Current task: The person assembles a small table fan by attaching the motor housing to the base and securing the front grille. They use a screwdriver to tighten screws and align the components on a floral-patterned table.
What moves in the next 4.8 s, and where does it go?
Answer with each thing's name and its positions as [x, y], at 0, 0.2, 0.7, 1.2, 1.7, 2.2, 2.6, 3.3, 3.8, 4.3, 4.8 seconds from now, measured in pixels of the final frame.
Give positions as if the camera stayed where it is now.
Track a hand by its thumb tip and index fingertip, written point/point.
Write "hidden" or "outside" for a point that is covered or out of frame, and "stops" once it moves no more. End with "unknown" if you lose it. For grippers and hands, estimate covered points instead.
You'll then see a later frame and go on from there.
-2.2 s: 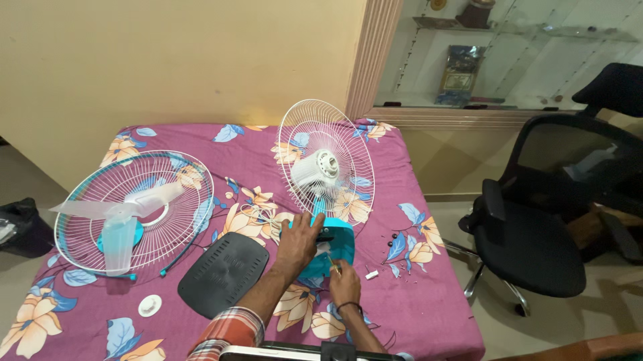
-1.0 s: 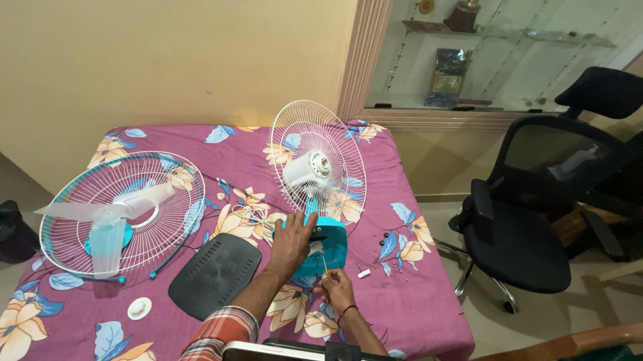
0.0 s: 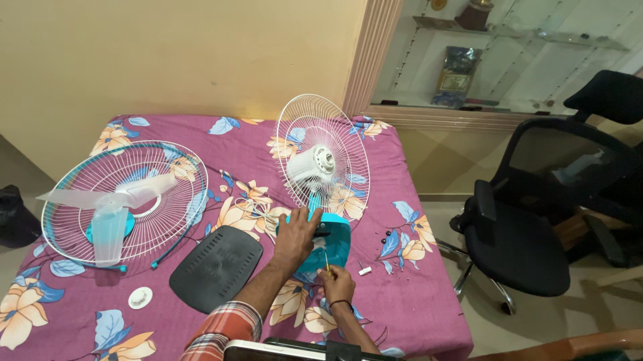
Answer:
yellow-handled screwdriver: [328, 266] [328, 264] [328, 266] [337, 252] [330, 269] stops
right hand: [320, 272]/[324, 271] [329, 268]/[324, 268] [328, 268]/[322, 268] [330, 253]/[335, 248] [328, 278]/[329, 266] [328, 278]/[328, 267] [331, 275]/[328, 266] [328, 275]/[326, 266] [327, 272]/[330, 259] [331, 273]/[329, 282] [327, 273]/[324, 277]

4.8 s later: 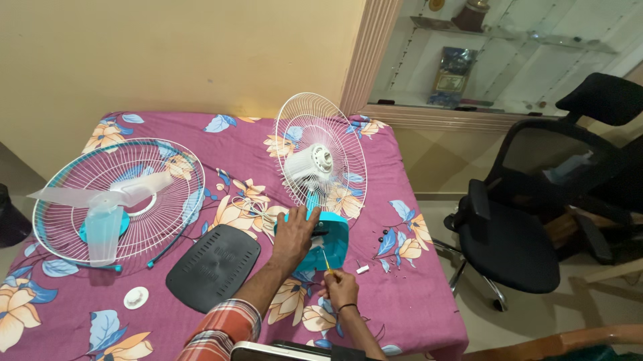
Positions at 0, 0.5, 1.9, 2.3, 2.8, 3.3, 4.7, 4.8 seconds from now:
right hand: [326, 271]/[323, 275] [330, 271]/[334, 269] [330, 271]/[324, 275] [332, 268]/[333, 266] [321, 272]/[319, 274] [319, 274]/[318, 274] [325, 274]/[334, 267] [326, 275]/[333, 266]

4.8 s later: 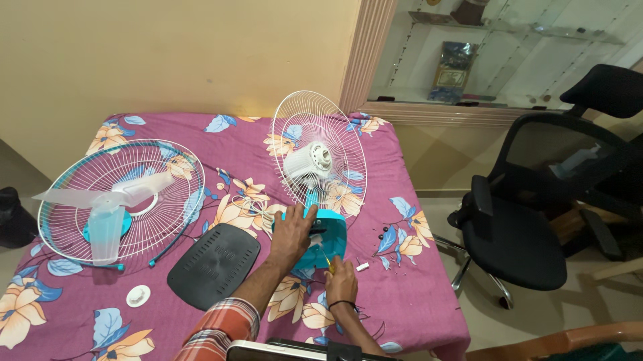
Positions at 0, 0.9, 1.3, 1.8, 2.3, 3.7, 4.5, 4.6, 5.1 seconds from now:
yellow-handled screwdriver: [330, 265] [327, 268] [346, 273] [382, 281] stops
left hand: [306, 235]/[314, 207] [308, 235]/[314, 208] [312, 237]/[313, 209] [318, 239]/[317, 209] [318, 241]/[317, 212] stops
right hand: [326, 274]/[334, 264] [321, 273]/[331, 272] [350, 276]/[351, 273] [383, 285]/[385, 278] [360, 266]/[361, 264] [325, 257]/[324, 254] [324, 253]/[322, 253] stops

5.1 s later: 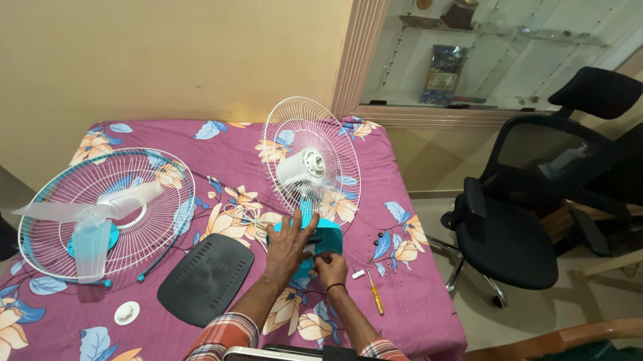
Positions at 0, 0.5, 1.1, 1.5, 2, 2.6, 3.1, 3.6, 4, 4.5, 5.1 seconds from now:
teal table fan body with white motor and rear grille: [305, 201] [304, 200] [308, 199] [315, 199] [318, 201] [322, 201] [319, 198] [316, 199] stops
push-button switch assembly with white cord: [309, 247] [309, 247] [309, 247] [309, 247] [309, 247] [309, 247] [309, 247] [317, 254] [318, 259] [321, 257] [274, 276]
left hand: [311, 254]/[318, 212] [308, 253]/[314, 216] [316, 254]/[314, 217] [322, 252]/[317, 216] [326, 249]/[321, 219] [326, 248]/[325, 215] [321, 254]/[322, 211] [320, 250]/[320, 214] [301, 264]/[304, 221] [303, 281]/[273, 256] [249, 289]/[250, 283]
right hand: [318, 257]/[315, 257] [313, 262]/[316, 261] [392, 282]/[392, 281] [407, 287]/[407, 285] [393, 286]/[392, 284] [407, 280]/[406, 278] [339, 258]/[335, 250] [320, 251]/[315, 246] [326, 254]/[327, 248] [332, 250]/[329, 248] [291, 271]/[287, 268]

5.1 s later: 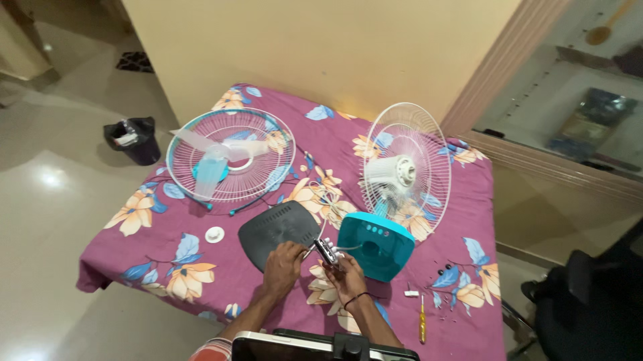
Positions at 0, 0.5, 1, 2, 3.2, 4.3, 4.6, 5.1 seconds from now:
teal table fan body with white motor and rear grille: [385, 202] [385, 202] [385, 202] [392, 209] [399, 197] [384, 196] [390, 196] [392, 193]
push-button switch assembly with white cord: [328, 253] [320, 268] [324, 272] [343, 274] stops
left hand: [303, 254]/[305, 250] [296, 273]/[299, 268] [308, 274]/[310, 266] [347, 228]/[347, 224] [344, 205]/[341, 199] [360, 259]/[359, 249] [407, 261]/[367, 219] [391, 232]/[354, 207]
right hand: [341, 257]/[339, 254] [334, 270]/[332, 260] [346, 273]/[346, 264] [408, 263]/[413, 250] [443, 265]/[438, 260] [411, 263]/[409, 260] [415, 265]/[412, 262] [441, 259]/[436, 258]

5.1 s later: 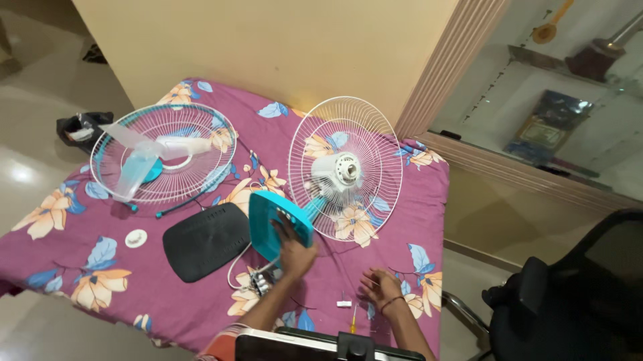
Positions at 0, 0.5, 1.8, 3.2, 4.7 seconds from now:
teal table fan body with white motor and rear grille: [320, 200] [315, 200] [322, 188] [351, 189] [339, 199]
left hand: [315, 241]/[276, 214] [291, 242]/[258, 208] [311, 224]/[284, 197] [314, 247]/[299, 221] [252, 273]/[251, 257]
right hand: [375, 270]/[371, 268] [346, 237]/[340, 239] [364, 212]/[365, 205] [371, 249]/[370, 248] [334, 274]/[329, 281]

